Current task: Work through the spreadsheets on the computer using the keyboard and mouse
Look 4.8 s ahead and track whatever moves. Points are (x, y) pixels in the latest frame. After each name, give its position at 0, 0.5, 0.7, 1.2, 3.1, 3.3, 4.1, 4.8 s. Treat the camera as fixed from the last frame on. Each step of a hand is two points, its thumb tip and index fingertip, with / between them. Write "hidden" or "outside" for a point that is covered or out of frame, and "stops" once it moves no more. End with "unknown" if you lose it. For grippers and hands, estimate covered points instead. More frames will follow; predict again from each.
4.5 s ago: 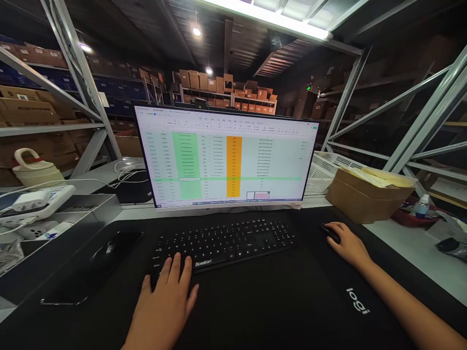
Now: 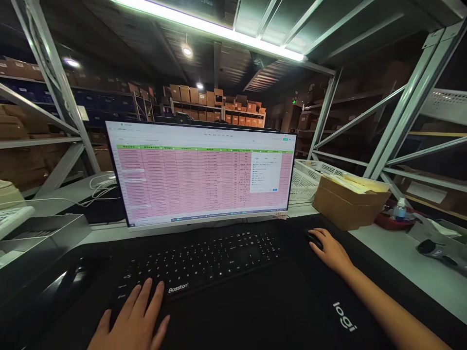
left hand: (155, 317)/(159, 286) (156, 316)/(158, 286) (156, 316)/(161, 285) (157, 319)/(163, 285) (169, 318)/(167, 284) (163, 318)/(166, 284) (157, 315)/(164, 284) (157, 316)/(161, 284)

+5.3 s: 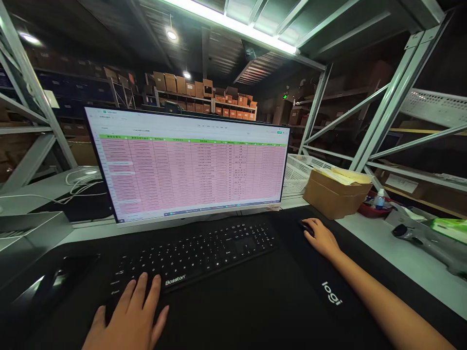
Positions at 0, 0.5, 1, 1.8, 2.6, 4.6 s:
right hand: (307, 230)/(302, 222) (306, 231)/(302, 222) (306, 231)/(302, 222) (305, 231)/(302, 223) (305, 231)/(301, 222) (300, 239)/(296, 227)

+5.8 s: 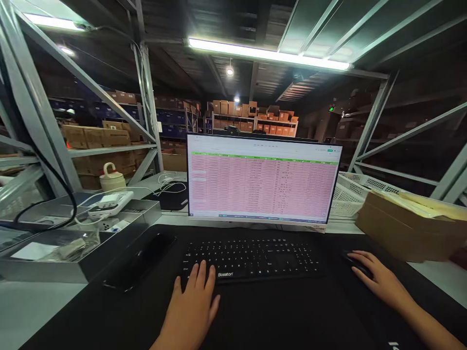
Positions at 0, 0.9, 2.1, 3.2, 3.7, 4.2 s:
right hand: (352, 268)/(347, 256) (355, 263)/(351, 254) stops

